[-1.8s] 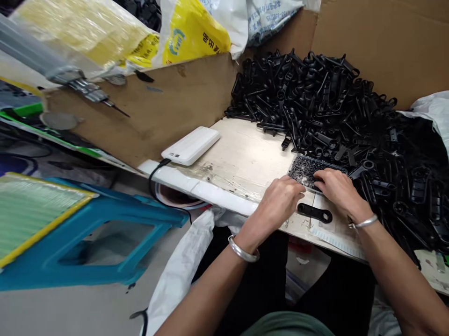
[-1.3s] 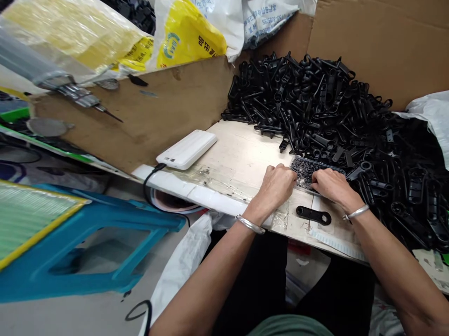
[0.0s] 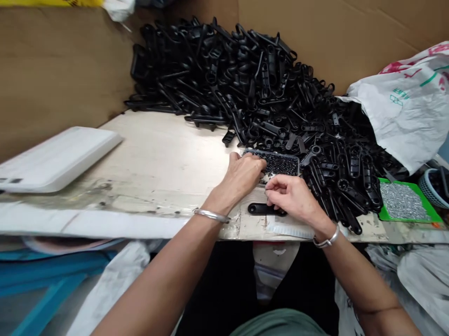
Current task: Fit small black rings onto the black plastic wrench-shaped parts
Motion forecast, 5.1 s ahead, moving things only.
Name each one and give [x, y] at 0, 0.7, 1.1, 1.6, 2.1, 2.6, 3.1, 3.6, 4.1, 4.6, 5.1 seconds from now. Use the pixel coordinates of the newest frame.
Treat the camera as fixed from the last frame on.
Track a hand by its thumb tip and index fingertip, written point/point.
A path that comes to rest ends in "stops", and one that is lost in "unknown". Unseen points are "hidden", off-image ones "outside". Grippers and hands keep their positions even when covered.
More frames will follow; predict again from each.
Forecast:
black plastic wrench-shaped part: [265, 209] [265, 209] [265, 209] [265, 209] [267, 211] [269, 212] [271, 214] [277, 213] stops
tiny metal pin: hidden [280, 193] [273, 193] [273, 196] [274, 203] [274, 208] [293, 205] [288, 213] hidden hidden hidden
left hand: [259, 172]/[260, 177] [265, 174]/[268, 172] [271, 198]/[262, 191] [275, 206]/[267, 196] [274, 211]/[271, 204] [271, 212]/[276, 211] [267, 214]/[274, 206] [269, 218]/[273, 217] stops
right hand: [269, 194]/[265, 195] [274, 198]/[279, 196] [277, 197]/[280, 191] [274, 205]/[278, 194] [272, 209]/[277, 206] [275, 211]/[274, 212] [294, 208]/[293, 211] [291, 214]/[289, 219] [286, 214]/[284, 218] [285, 213]/[285, 225] [285, 213]/[284, 224]

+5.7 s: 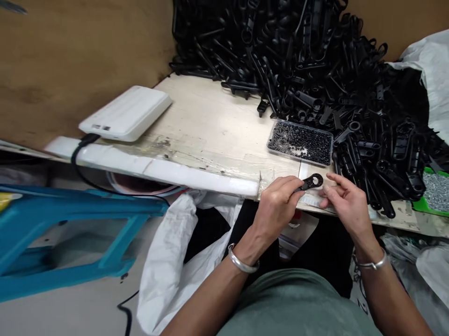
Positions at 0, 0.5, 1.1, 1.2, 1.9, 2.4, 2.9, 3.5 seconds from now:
black plastic wrench-shaped part: [308, 184] [316, 190] [305, 182] [306, 183] [301, 174] [303, 180] [295, 180] [307, 188]
left hand: [301, 189]/[306, 186] [313, 199]/[320, 192] [302, 186]/[310, 175] [301, 186]/[311, 176] [288, 185]/[302, 171] [289, 186]/[303, 180] [283, 181]/[300, 175] [302, 184]/[315, 182]
right hand: [321, 185]/[322, 176] [319, 191]/[322, 177] [316, 187]/[310, 173] [321, 180]/[314, 171] [316, 166]/[317, 168] [313, 169]/[311, 171] [310, 168]/[308, 171] [317, 175]/[308, 175]

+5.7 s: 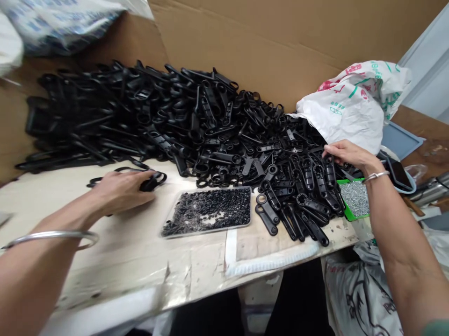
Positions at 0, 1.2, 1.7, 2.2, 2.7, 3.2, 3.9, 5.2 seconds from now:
black plastic wrench-shaped part: [98, 182] [98, 182] [98, 182] [98, 182] [108, 184] [95, 192] [149, 229] outside
black plastic wrench-shaped part: hidden [225, 271] [229, 240] [222, 243] [202, 239] [185, 239] [195, 247] [195, 247]
black plastic wrench-shaped part: hidden [180, 256] [188, 227] [176, 230] stops
left hand: [151, 187]/[152, 173] [204, 274]/[222, 267] [212, 239]/[231, 218] [194, 248]/[211, 218] [76, 199]/[103, 177] [69, 197]/[95, 191] [124, 259]/[132, 223] outside/[132, 252]

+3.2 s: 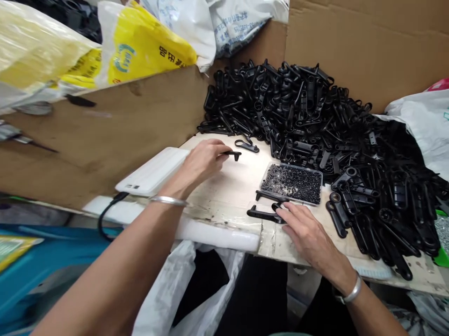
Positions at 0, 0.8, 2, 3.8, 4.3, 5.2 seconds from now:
black plastic wrench-shaped part: [229, 154] [267, 191] [255, 245] [281, 258] [226, 190] [203, 202]
black plastic wrench-shaped part: [279, 207] [285, 217] [285, 217] [285, 217] [286, 217] [290, 244]
small black ring: hidden hidden [243, 220] [290, 246] [231, 186] [219, 195]
left hand: [228, 154]/[234, 153] [266, 208]/[268, 184] [239, 245]/[274, 205] [276, 283]/[295, 251] [223, 191]/[231, 187] [298, 249]/[305, 242]
right hand: [291, 224]/[276, 211] [303, 164]/[301, 162] unknown

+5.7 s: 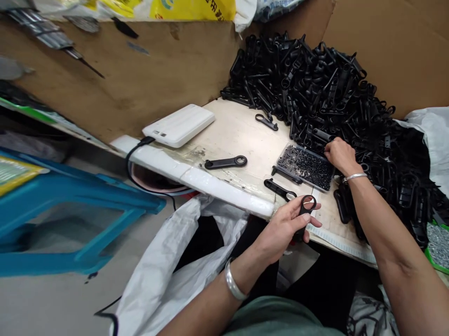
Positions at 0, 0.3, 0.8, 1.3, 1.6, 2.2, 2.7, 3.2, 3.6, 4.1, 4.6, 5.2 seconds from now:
black plastic wrench-shaped part: [303, 217] [301, 218] [299, 214] [299, 223] [302, 224] [302, 222] [306, 225] [315, 238] [263, 173] [226, 160] stops
black plastic wrench-shaped part: [280, 190] [280, 190] [280, 190] [280, 190] [280, 190] [280, 190] [280, 190] [280, 190] [280, 190] [295, 194] [292, 203] [300, 216]
small black ring: hidden [339, 171] [314, 212] [327, 212] [309, 211] [308, 212] [311, 216] [319, 229] [266, 170] [252, 163] [240, 157] [240, 157]
left hand: [318, 215]/[316, 205] [317, 215]/[315, 205] [319, 216]/[309, 201] [314, 222]/[313, 200] [318, 234]/[320, 203] [312, 231]/[312, 198] [312, 228]/[322, 215] [317, 240]/[319, 214] [263, 181]/[266, 166] [278, 173]/[281, 166] [305, 202]/[304, 187] [317, 207]/[308, 186]
right hand: [328, 152]/[327, 151] [339, 170]/[336, 168] [315, 219]/[308, 203] [323, 217]/[321, 203] [308, 217]/[307, 203] [310, 218]/[309, 206] [318, 230]/[315, 213] [315, 231]/[310, 221] [297, 201]/[297, 188] [310, 197]/[300, 193] [352, 176]/[343, 175] [344, 159]/[343, 159]

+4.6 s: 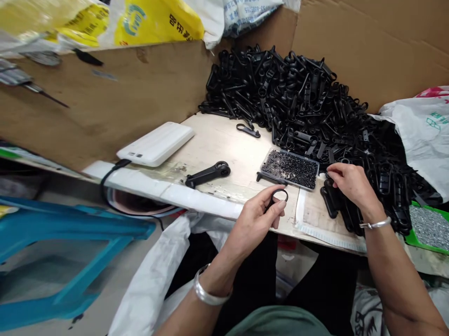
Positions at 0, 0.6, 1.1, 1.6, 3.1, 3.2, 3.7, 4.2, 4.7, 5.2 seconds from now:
black plastic wrench-shaped part: [274, 205] [283, 214] [275, 223] [272, 229] [279, 228] [280, 225] [287, 222] [296, 219] [284, 222] [283, 214]
small black ring: hidden hidden [304, 213] [310, 210] [291, 216] [292, 213] [298, 211] [301, 212] [293, 213] [291, 209]
left hand: [286, 202]/[286, 188] [297, 206]/[291, 187] [289, 208]/[294, 194] [294, 227]/[290, 198] [299, 221]/[298, 200] [297, 218]/[298, 197] [294, 214]/[301, 194] [296, 213]/[302, 196] [299, 221]/[301, 200] [289, 214]/[296, 198]
right hand: [334, 172]/[326, 172] [327, 156]/[326, 157] [305, 205]/[302, 208] [307, 215]/[309, 214] [300, 226]/[286, 213] [299, 224]/[289, 210] [303, 224]/[301, 207] [303, 224]/[304, 205] [300, 230]/[296, 208] [291, 213]/[279, 223]

